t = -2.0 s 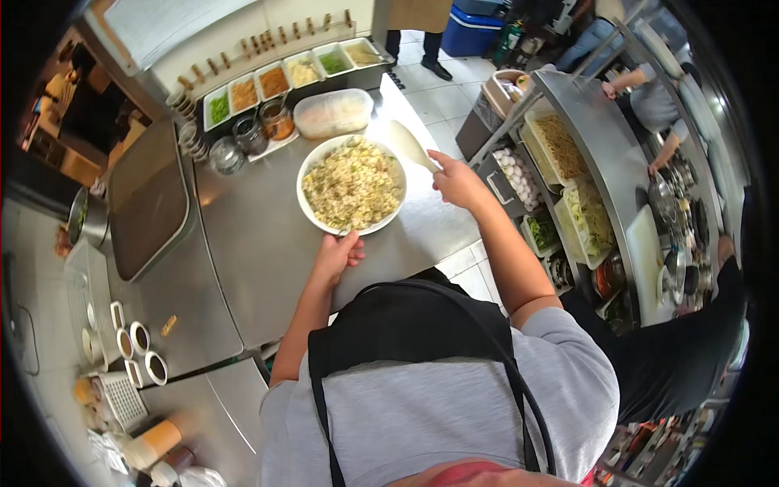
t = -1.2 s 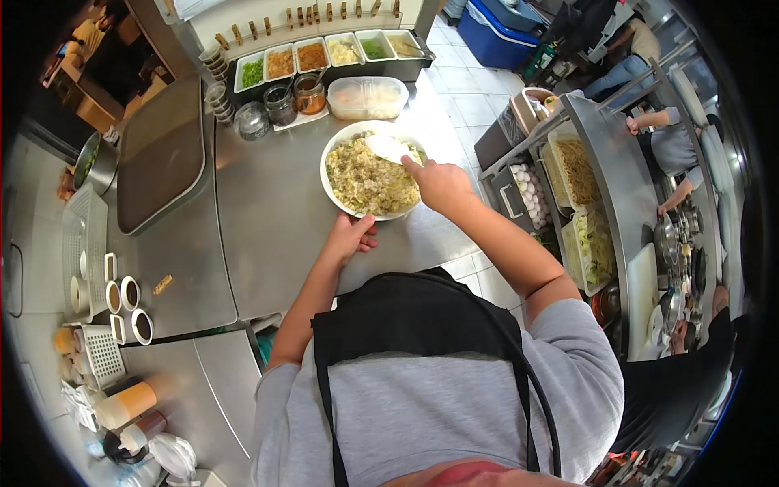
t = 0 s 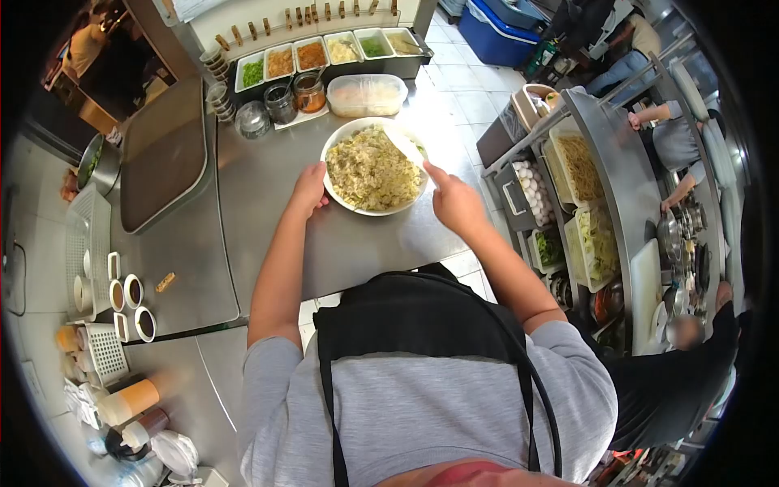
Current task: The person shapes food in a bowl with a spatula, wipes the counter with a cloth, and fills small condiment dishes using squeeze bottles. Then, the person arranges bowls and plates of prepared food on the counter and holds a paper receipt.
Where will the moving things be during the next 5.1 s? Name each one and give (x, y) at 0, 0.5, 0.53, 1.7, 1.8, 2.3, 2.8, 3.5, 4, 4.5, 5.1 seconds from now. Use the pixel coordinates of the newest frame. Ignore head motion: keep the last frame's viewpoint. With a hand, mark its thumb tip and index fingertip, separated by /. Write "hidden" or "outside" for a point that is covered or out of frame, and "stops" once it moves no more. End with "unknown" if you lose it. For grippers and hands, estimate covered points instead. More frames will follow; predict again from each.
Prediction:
white bowl of fried rice: (375, 166) (370, 176) (368, 176) (357, 173) (357, 174) (357, 170) (357, 170) (352, 165) (352, 158) stops
white rice paddle: (407, 146) (397, 149) (394, 153) (382, 155) (374, 174) (346, 183) (344, 171) (356, 142) (370, 174) (393, 149) (414, 142)
left hand: (322, 164)/(328, 174) (337, 206)/(345, 210) (339, 209)/(348, 211) (352, 216)/(358, 211) (352, 215)/(357, 210) (351, 213)/(352, 211) (349, 212)/(349, 211) (325, 200)/(318, 193) (314, 184)/(310, 179) (328, 195)/(299, 178) (345, 177)/(302, 154)
right hand: (442, 191)/(427, 166) (433, 187)/(416, 164) (431, 188)/(414, 165) (427, 199)/(409, 173) (421, 209)/(401, 184) (387, 207)/(370, 185) (407, 190)/(379, 173) (406, 159)/(381, 147) (427, 189)/(397, 175) (443, 182)/(419, 157) (451, 184)/(440, 156)

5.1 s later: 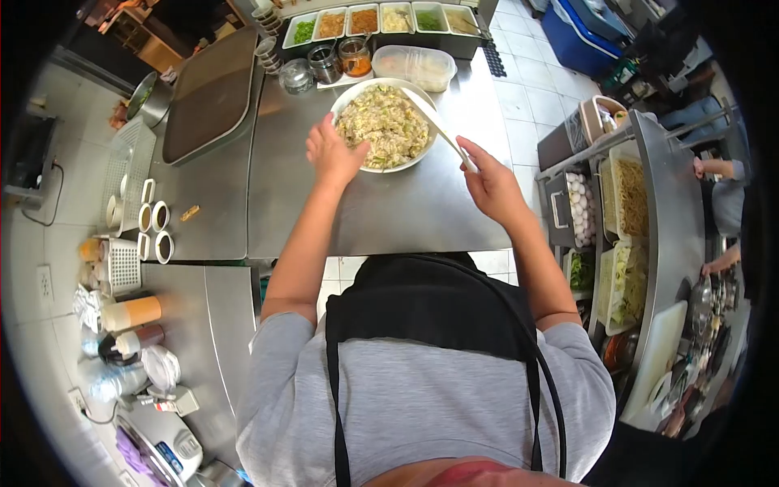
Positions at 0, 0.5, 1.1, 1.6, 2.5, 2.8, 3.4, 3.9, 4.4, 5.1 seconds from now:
white rice paddle: (436, 122) (456, 122) (467, 137) (440, 137) (385, 158) (170, 384) outside outside hidden hidden
blue cloth: hidden hidden hidden hidden (257, 478) (257, 478) (257, 478) (236, 465) (257, 368) (543, 169)
left hand: (367, 146)/(328, 116) (380, 175)/(376, 166) (363, 155)/(366, 147) (371, 129)/(365, 127) (396, 233)/(387, 211) (220, 394)/(220, 383) outside/(208, 478) (236, 448)/(224, 452) (251, 367)/(240, 348) (332, 170)/(338, 169)
right hand: (470, 174)/(462, 141) (477, 163)/(471, 137) (490, 182)/(483, 154) (470, 178)/(461, 153) (389, 209)/(372, 176) (278, 332)/(254, 310) (247, 415)/(242, 407) (242, 425)/(235, 420) (238, 344)/(237, 331) (540, 190)/(538, 181)

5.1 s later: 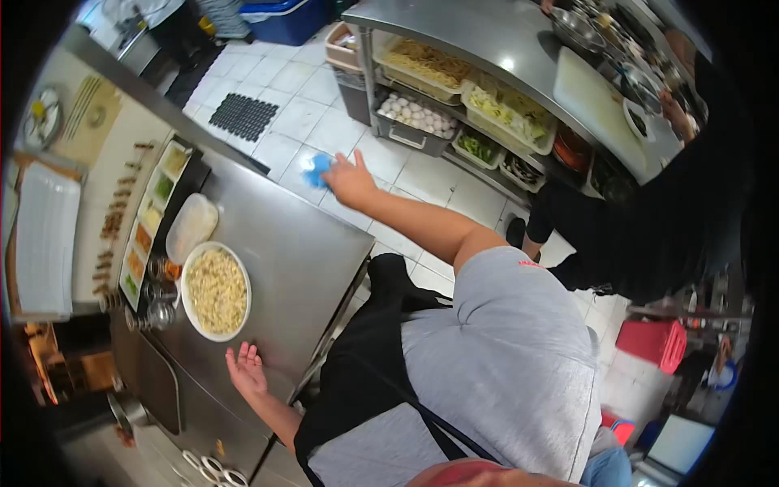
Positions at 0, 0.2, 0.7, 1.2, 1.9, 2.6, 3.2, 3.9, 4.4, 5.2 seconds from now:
white bowl of fried rice: (215, 291) (216, 292) (228, 356) (233, 395) (242, 370) (241, 364) (254, 344) (209, 330) (193, 355) (191, 356)
blue cloth: (318, 170) (358, 187) (311, 253) (261, 229) (199, 367) (254, 319) (209, 341) (249, 312) (247, 348) (215, 271)
light wooden clothespin: (220, 448) (220, 448) (220, 448) (220, 448) (220, 448) (220, 448) (220, 448) (220, 448) (220, 448) (216, 422)
left hand: (225, 354)/(231, 344) (222, 328)/(229, 324) (228, 391)/(220, 388) (238, 426)/(228, 421) (217, 393)/(212, 383) (218, 394)/(212, 389) (211, 356)/(217, 350) (203, 373)/(206, 368) (212, 390)/(219, 386) (222, 426)/(225, 426)
right hand: (335, 184)/(326, 180) (314, 218)/(301, 206) (295, 290)/(276, 268) (240, 236)/(235, 226) (199, 369)/(196, 372) (231, 327)/(233, 320) (207, 346)/(207, 345) (217, 303)/(222, 300) (217, 352)/(223, 353) (223, 303)/(210, 294)

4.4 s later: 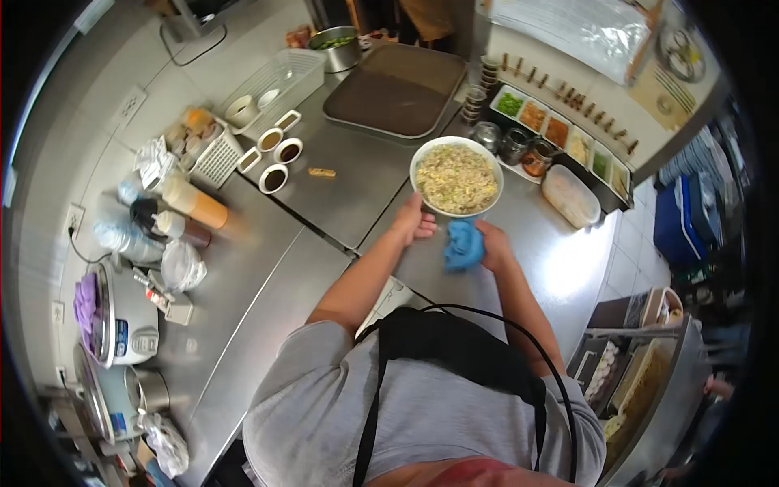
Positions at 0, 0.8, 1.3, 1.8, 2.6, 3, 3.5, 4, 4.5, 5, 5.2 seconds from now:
blue cloth: (463, 245) (536, 219) (531, 243) stops
light wooden clothespin: (321, 173) (364, 181) (439, 239) (539, 136) (548, 79) hidden hidden hidden hidden hidden hidden
brown wooden clothespin: hidden hidden hidden hidden hidden hidden (609, 124) (469, 118) (462, 131) stops
left hand: (421, 197)/(422, 203) (363, 190)/(360, 192) (430, 243)/(430, 237) (404, 205)/(387, 190) (409, 206)/(394, 186) (411, 206)/(395, 187) (410, 206)/(395, 189) (410, 204)/(394, 187) (408, 200)/(389, 184) (380, 194)/(378, 186) (292, 140)/(296, 136)
right hand: (475, 220)/(466, 221) (521, 235)/(528, 221) (463, 240)/(466, 227) (558, 133)/(554, 139) (545, 82)/(549, 82) (616, 108)/(619, 100) (614, 124)/(616, 118) (477, 106)/(477, 105) (466, 121)/(468, 109) (413, 231)/(412, 226) (410, 230)/(408, 227)

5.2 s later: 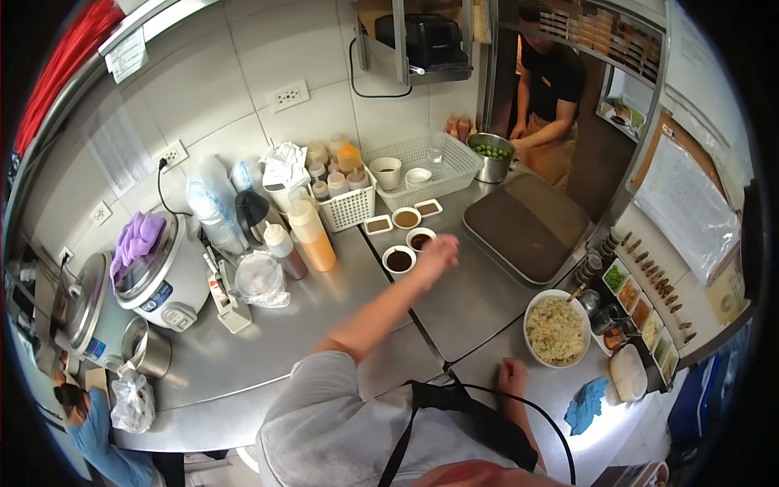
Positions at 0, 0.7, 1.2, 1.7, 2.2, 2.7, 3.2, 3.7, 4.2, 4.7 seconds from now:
small round white sauce dish: (417, 177) (417, 177) (420, 174) (437, 178) (434, 270) stops
orange-capped red sauce squeeze bottle: (349, 157) (349, 157) (349, 157) (349, 157) (349, 157) (351, 153) (349, 117) (457, 281) (460, 313) (478, 314)
left hand: (454, 245)/(457, 243) (382, 119)/(386, 119) (414, 183)/(413, 175) (436, 185)/(432, 184) (424, 274)/(430, 259) (363, 159)/(345, 152) (362, 117)/(338, 98) (462, 258)/(451, 214) (445, 282)/(453, 288) (451, 287)/(467, 294)
right hand: (505, 366)/(505, 363) (505, 363)/(505, 361) (504, 361)/(503, 360) (503, 363)/(502, 361) (503, 363)/(503, 361) (503, 362)/(503, 362) (502, 364)/(503, 364) (451, 318)/(463, 267) (458, 324)/(463, 307) (474, 318)/(478, 311)

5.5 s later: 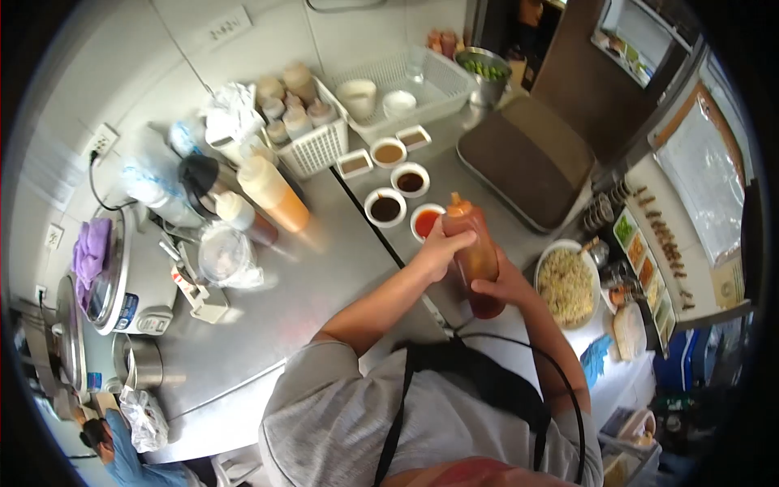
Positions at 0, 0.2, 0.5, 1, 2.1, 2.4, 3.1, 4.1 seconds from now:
small round white sauce dish: (427, 223) (427, 223) (427, 223) (427, 223) (427, 223) (434, 224) (395, 214) (393, 212)
orange-capped red sauce squeeze bottle: (475, 258) (450, 175) (314, 36) (305, 80) (313, 91) stops
round white dish of dark sauce: (385, 208) (385, 208) (385, 208) (385, 208) (385, 208) (385, 208) (372, 187) (368, 184)
left hand: (472, 232)/(465, 212) (460, 161)/(436, 125) (322, 20)/(277, 21) (319, 74)/(287, 71) (384, 272)/(360, 247) (395, 250)/(362, 223) (372, 207)/(348, 193) (284, 102)/(261, 101)
right hand: (474, 287)/(485, 241) (473, 253)/(493, 210) (494, 273)/(500, 255) (495, 274)/(496, 263) (435, 270)/(453, 229) (434, 263)/(453, 225) (401, 235)/(415, 197) (440, 256)/(445, 234)

